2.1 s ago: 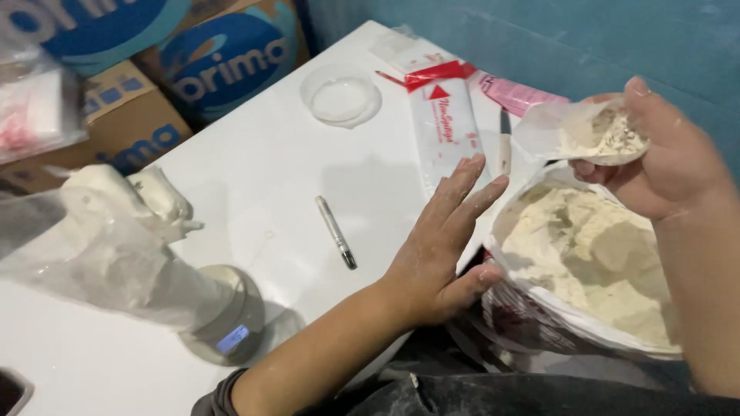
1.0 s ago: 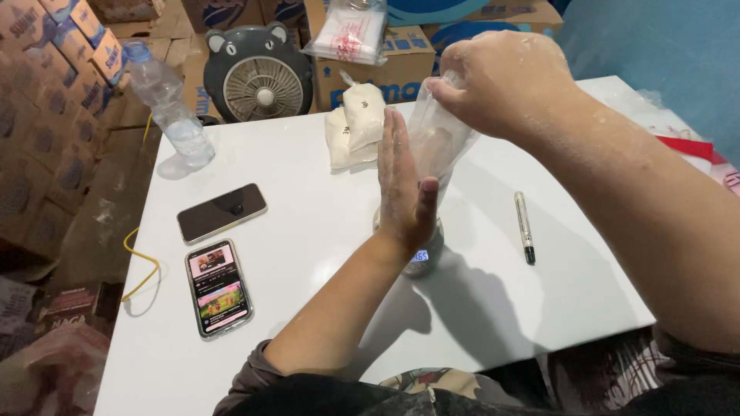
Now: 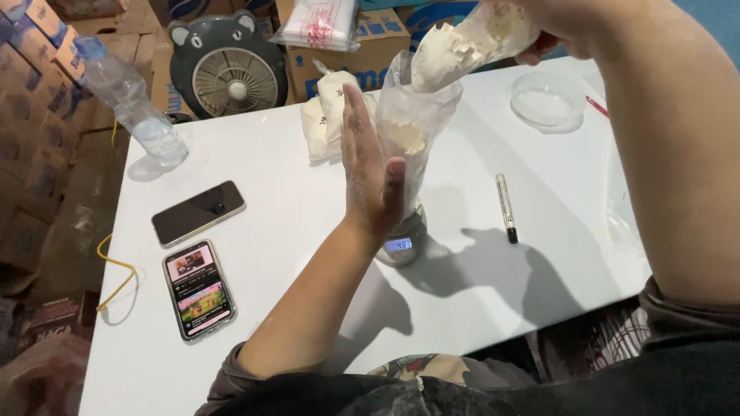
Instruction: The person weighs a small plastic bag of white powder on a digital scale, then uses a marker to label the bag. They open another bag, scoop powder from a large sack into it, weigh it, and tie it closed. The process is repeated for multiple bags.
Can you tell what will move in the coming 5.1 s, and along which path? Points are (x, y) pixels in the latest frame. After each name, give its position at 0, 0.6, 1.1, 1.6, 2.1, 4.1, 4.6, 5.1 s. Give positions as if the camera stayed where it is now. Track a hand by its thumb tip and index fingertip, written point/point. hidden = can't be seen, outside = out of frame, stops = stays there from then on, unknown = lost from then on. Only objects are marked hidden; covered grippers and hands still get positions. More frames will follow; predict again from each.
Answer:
clear plastic scoop: (474, 44) (593, 89) (721, 137) outside outside hidden hidden (475, 68)
left hand: (397, 162)/(351, 89) (413, 179)/(374, 81) (616, 277)/(630, 169) outside outside (415, 167)/(367, 98) (411, 177)/(365, 92) (446, 214)/(408, 101)

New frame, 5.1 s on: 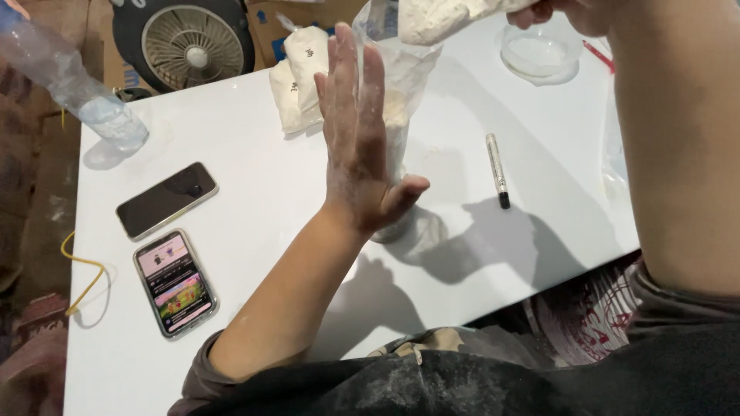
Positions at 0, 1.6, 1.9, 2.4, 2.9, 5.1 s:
clear plastic scoop: (457, 15) outside outside (628, 103) (386, 37) (446, 21)
left hand: (424, 191)/(372, 57) outside outside (472, 205)/(444, 49) (409, 145)/(351, 54) (416, 189)/(380, 59)
right hand: outside/(622, 5) outside outside unknown

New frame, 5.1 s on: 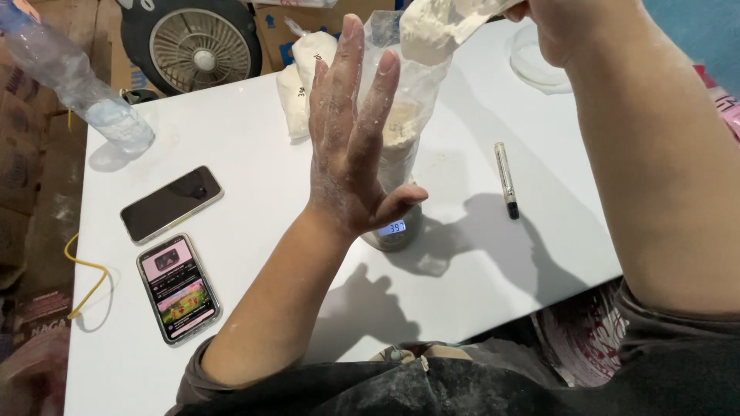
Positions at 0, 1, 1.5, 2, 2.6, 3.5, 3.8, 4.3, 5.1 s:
clear plastic scoop: (453, 23) (449, 23) (536, 29) (729, 44) outside outside outside hidden hidden
clear plastic bag of white powder: (401, 127) (401, 127) (401, 127) (401, 127) (401, 127) (401, 127) (401, 127) (400, 140) (495, 169)
left hand: (423, 197)/(388, 64) (451, 84)/(410, 50) (463, 90)/(437, 12) (727, 249)/outside outside outside outside (395, 98)/(399, 76) (476, 93)/(457, 114)
right hand: outside (596, 13)/(597, 18) unknown

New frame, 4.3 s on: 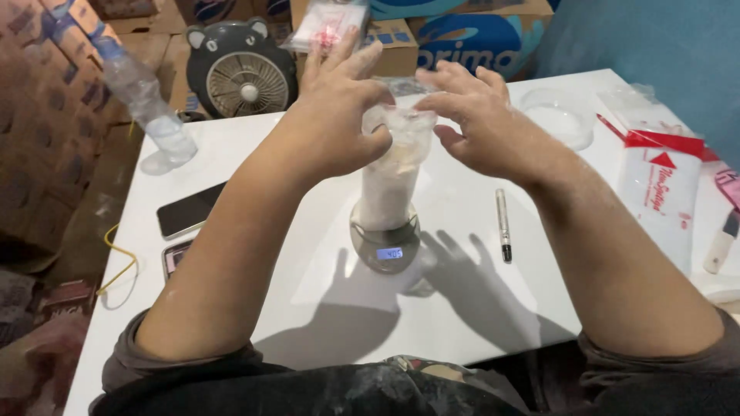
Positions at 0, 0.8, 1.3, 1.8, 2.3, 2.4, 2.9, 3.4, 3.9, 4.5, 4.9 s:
clear plastic bag of white powder: (391, 168) (468, 200) (471, 198) (470, 199) (468, 208) (465, 207) (468, 216) (467, 213) (468, 223) (471, 220) (474, 221)
left hand: (382, 131)/(388, 114) (452, 134)/(437, 150) (463, 172)/(462, 120) (464, 170)/(452, 195) (452, 181)/(454, 195) (445, 182)/(447, 194) (449, 185)/(453, 190) (468, 218)/(479, 185) (470, 227)/(476, 192) (475, 219)/(480, 193) (470, 221)/(479, 191)
right hand: (441, 135)/(418, 112) (542, 149)/(539, 152) (508, 203)/(541, 111) (497, 162)/(481, 165) (496, 165)/(487, 174) (491, 168)/(483, 180) (499, 174)/(494, 183) (465, 202)/(456, 181) (464, 216)/(460, 182) (468, 213)/(460, 184) (470, 218)/(462, 190)

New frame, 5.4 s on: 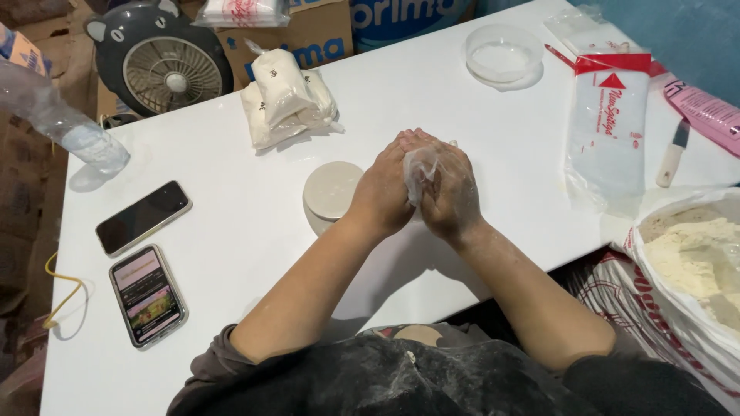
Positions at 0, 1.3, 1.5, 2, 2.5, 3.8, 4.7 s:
clear plastic bag of white powder: (421, 176) (418, 175) (407, 180) (404, 172) (409, 173) stops
left hand: (425, 176)/(426, 146) (439, 173)/(436, 145) (437, 177)/(440, 158) (407, 161)/(405, 164) (387, 154)/(395, 161) (393, 154)/(397, 162) (391, 162)/(396, 167)
right hand: (414, 170)/(402, 145) (432, 99)/(393, 126) (398, 135)/(378, 136) (399, 147)/(404, 137) (419, 140)/(410, 151) (433, 157)/(426, 150) (437, 164)/(415, 152)

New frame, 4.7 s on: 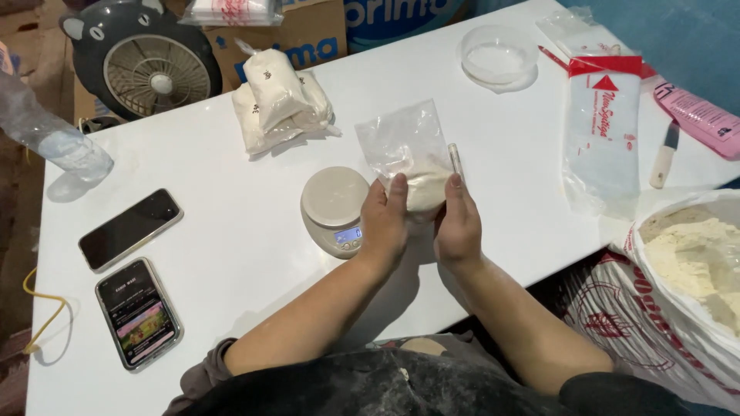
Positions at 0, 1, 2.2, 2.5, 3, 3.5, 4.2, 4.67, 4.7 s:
clear plastic bag of white powder: (421, 185) (394, 157) (368, 177) (402, 189) (383, 193) (403, 219) (452, 209) hidden hidden
left hand: (399, 175)/(402, 178) (372, 77)/(384, 103) (301, 108)/(342, 134) (331, 113)/(370, 152) (316, 120)/(345, 154) (370, 141)/(394, 184) (445, 215)/(438, 213) (436, 210)/(441, 196) (435, 207)/(442, 194)
right hand: (450, 177)/(425, 164) (406, 200)/(410, 177) (387, 247)/(426, 175) (432, 245)/(429, 185) (398, 261)/(430, 171) (439, 181)/(391, 220) (427, 196)/(419, 227) (433, 187)/(416, 228) (438, 190)/(420, 230)

